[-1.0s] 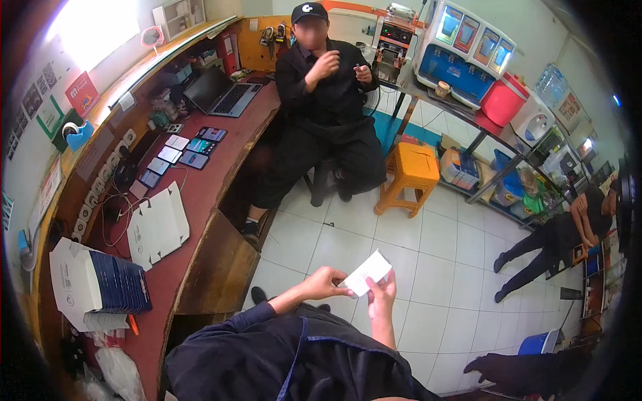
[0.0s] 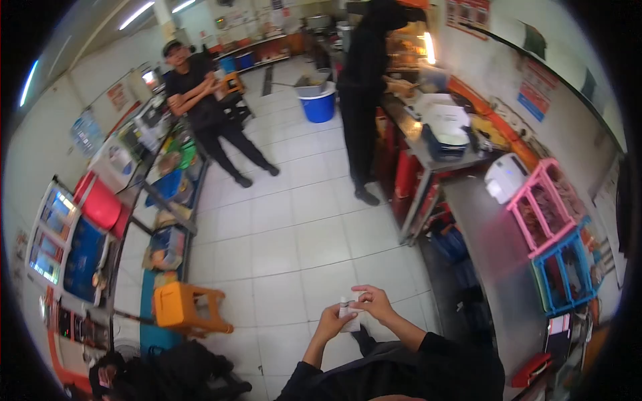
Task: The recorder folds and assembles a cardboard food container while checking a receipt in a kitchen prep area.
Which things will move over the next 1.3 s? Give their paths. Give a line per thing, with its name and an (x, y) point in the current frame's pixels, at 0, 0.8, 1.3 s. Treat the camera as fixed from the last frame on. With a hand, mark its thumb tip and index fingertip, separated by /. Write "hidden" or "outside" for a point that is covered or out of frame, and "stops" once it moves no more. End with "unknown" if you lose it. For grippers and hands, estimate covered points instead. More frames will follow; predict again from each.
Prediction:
white paper receipt: (349, 316) (331, 132) (384, 87)
left hand: (358, 316)/(354, 311) (344, 147)/(327, 116) (387, 105)/(383, 76)
right hand: (354, 304)/(354, 288) (387, 210)/(386, 208) (431, 185)/(433, 185)

